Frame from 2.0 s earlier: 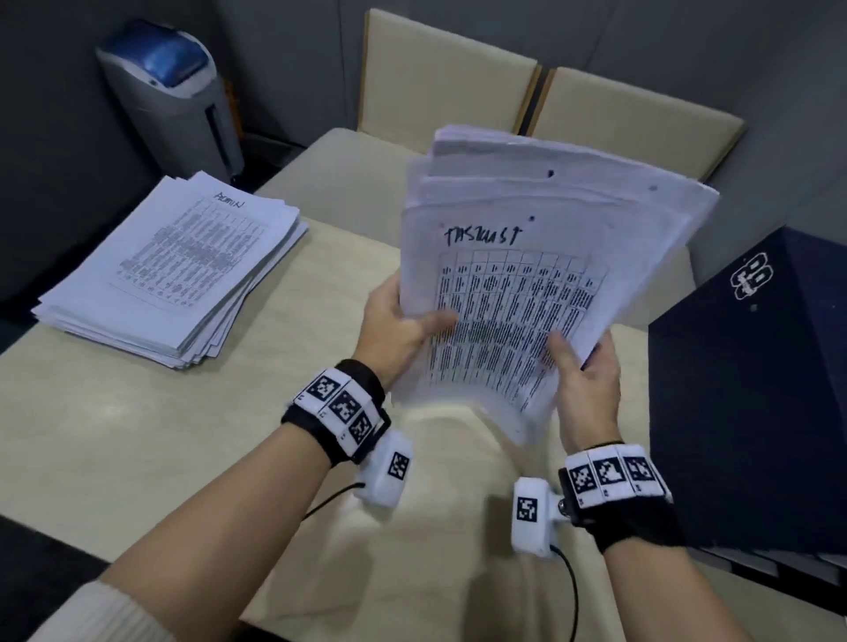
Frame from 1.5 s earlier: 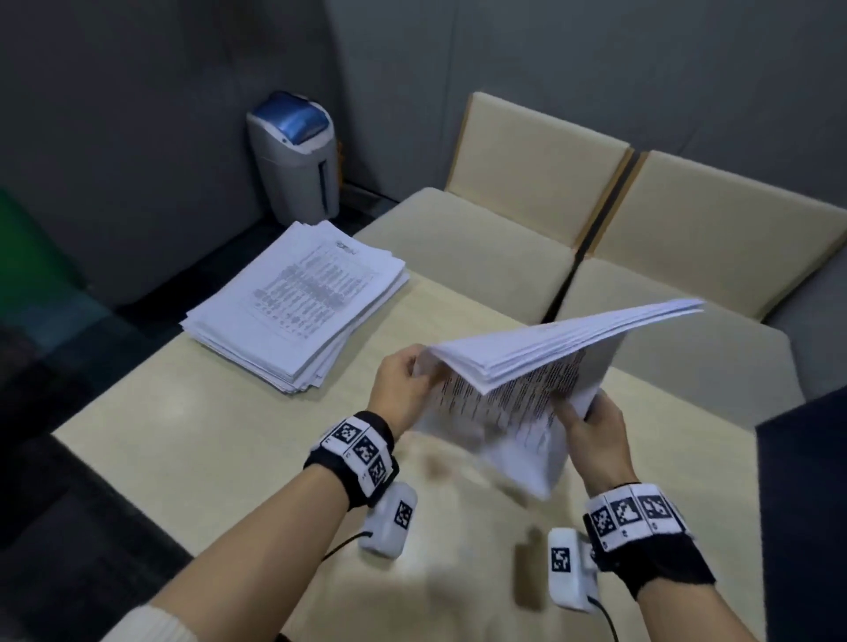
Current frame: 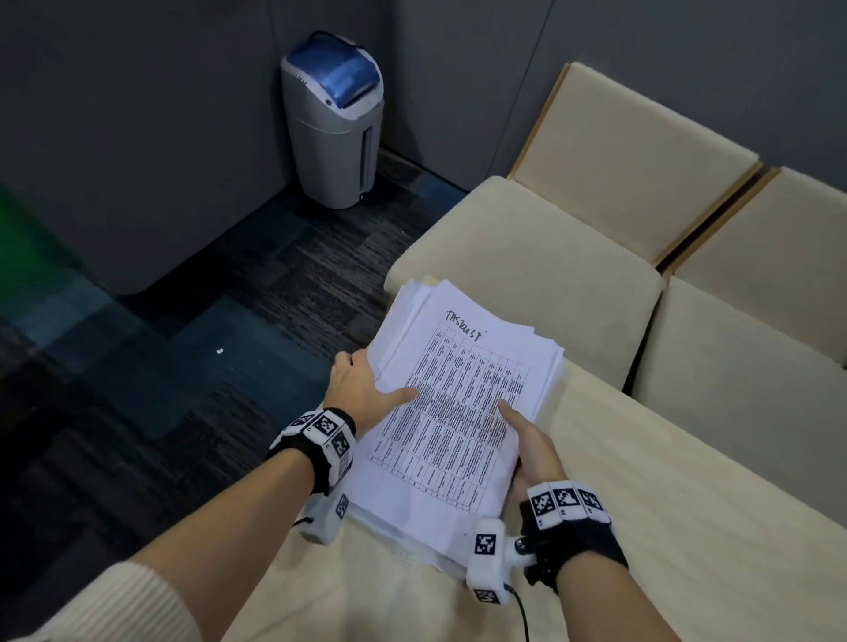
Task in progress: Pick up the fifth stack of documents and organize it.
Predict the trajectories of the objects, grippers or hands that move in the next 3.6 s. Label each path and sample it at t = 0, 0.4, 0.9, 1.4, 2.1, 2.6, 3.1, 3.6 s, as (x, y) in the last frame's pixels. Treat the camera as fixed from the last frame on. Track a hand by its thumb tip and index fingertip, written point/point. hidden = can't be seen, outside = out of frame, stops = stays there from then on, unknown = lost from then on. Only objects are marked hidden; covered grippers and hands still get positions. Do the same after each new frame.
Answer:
papers headed TASKLIST: (450, 417) (504, 503) outside outside outside outside outside outside
thick stack of documents: (443, 430) (528, 552) outside outside hidden hidden hidden hidden
left hand: (419, 390)/(369, 356) (479, 462)/(432, 428) outside/(696, 610) outside outside outside outside (763, 637)/outside
right hand: (488, 402)/(498, 413) (539, 504)/(541, 495) outside outside outside outside outside outside

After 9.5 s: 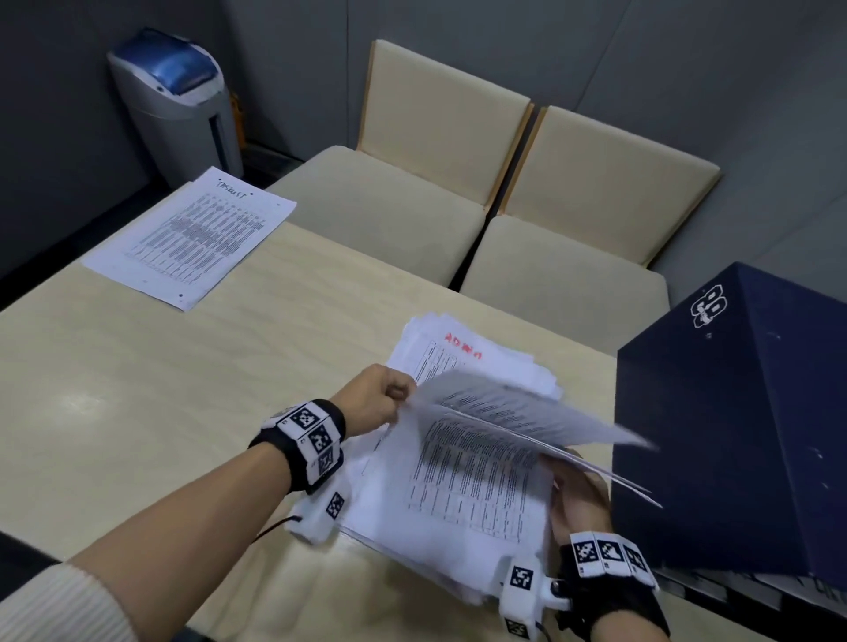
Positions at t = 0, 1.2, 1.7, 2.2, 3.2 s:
bundle of papers headed ADMIN: (476, 457) (489, 474) (493, 450) (475, 443) (475, 454)
left hand: (390, 414)/(410, 412) (391, 408)/(380, 399) (388, 391)/(370, 393) (402, 400)/(413, 410) (396, 378)/(397, 389)
right hand: (539, 459)/(540, 450) (546, 477)/(549, 468) (540, 471)/(552, 448) (532, 448)/(531, 446) (532, 470)/(537, 462)

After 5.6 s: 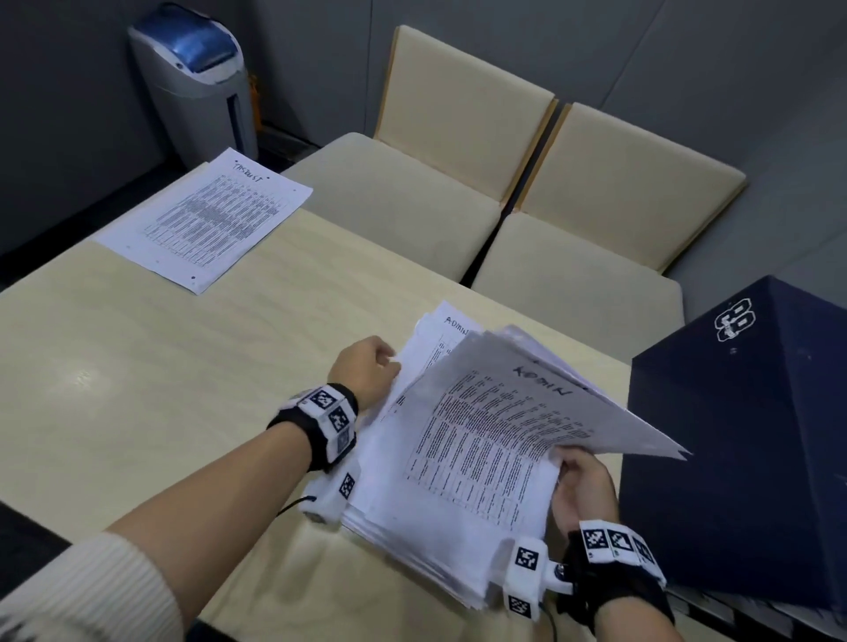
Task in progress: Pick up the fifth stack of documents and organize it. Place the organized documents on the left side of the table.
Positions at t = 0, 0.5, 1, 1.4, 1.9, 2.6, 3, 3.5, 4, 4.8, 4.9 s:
bundle of papers headed ADMIN: (490, 443) (508, 477) (488, 445) (505, 425) (488, 443) (490, 459) (489, 443) (584, 293) (539, 324) (216, 336) (153, 364)
left hand: (395, 367)/(393, 357) (410, 362)/(385, 376) (407, 390)/(434, 389) (394, 374)/(381, 385) (395, 384)/(413, 388) (400, 378)/(396, 385) (453, 417)/(424, 382) (517, 294)/(506, 300) (474, 335)/(461, 317) (57, 338)/(65, 338) outside
right hand: (551, 452)/(558, 449) (609, 614)/(600, 585) (563, 461)/(567, 448) (565, 449)/(554, 435) (548, 460)/(550, 451) (558, 465)/(565, 455) (549, 457)/(556, 455) (638, 331)/(655, 318) (552, 373)/(551, 372) (281, 358)/(288, 368) (273, 388)/(287, 394)

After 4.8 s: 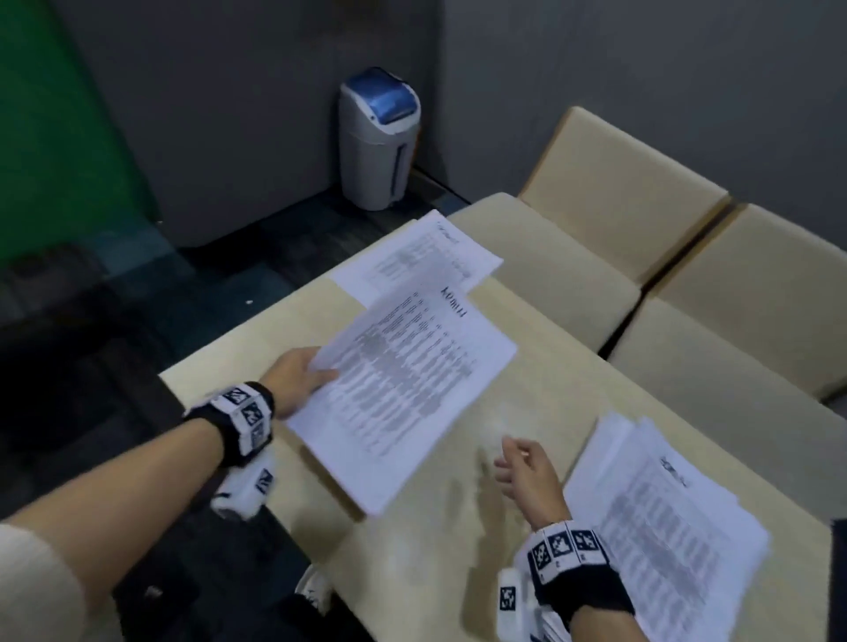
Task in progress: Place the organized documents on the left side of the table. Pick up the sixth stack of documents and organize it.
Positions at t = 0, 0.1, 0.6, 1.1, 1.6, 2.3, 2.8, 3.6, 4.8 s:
bundle of papers headed ADMIN: (401, 377) (344, 387) (313, 376) (273, 342) stops
sheet headed ADMIN: hidden hidden hidden (674, 540) (664, 560) (712, 600) (701, 601) (686, 609) (494, 431)
left hand: (338, 374)/(338, 372) (277, 370)/(276, 368) (222, 357)/(214, 342) (419, 331)/(415, 317) (613, 506)/(595, 484) (590, 482)/(580, 495) (617, 494)/(613, 474) (624, 520)/(626, 521) (445, 414)/(443, 410)
right hand: (503, 437)/(503, 446) (478, 457)/(483, 464) (484, 477)/(486, 479) (602, 490)/(596, 492) (714, 602)/(747, 624) (817, 640)/outside outside outside/(768, 623) (606, 479)/(614, 455)

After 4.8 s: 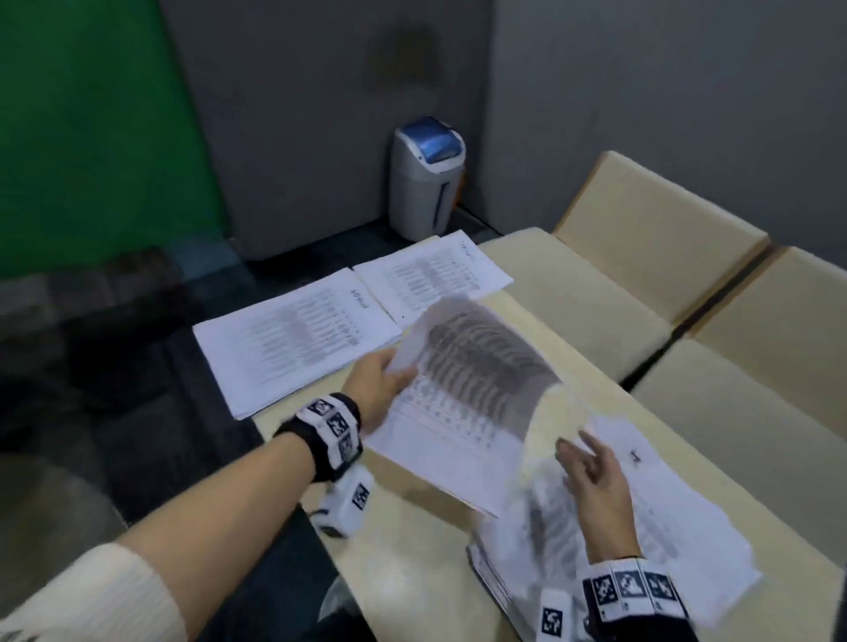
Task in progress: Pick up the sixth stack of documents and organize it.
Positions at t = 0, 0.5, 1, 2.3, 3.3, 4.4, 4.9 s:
sheet headed ADMIN: (463, 397) (320, 330) (332, 334) stops
sheets headed HR: (629, 529) (629, 529) (629, 529) (606, 569) (645, 595) (627, 626) outside
left hand: (417, 370)/(418, 369) (271, 307)/(267, 308) (294, 253)/(286, 251) (595, 501)/(585, 501) (621, 515)/(624, 489) (588, 496)/(567, 478) (595, 471)/(569, 472)

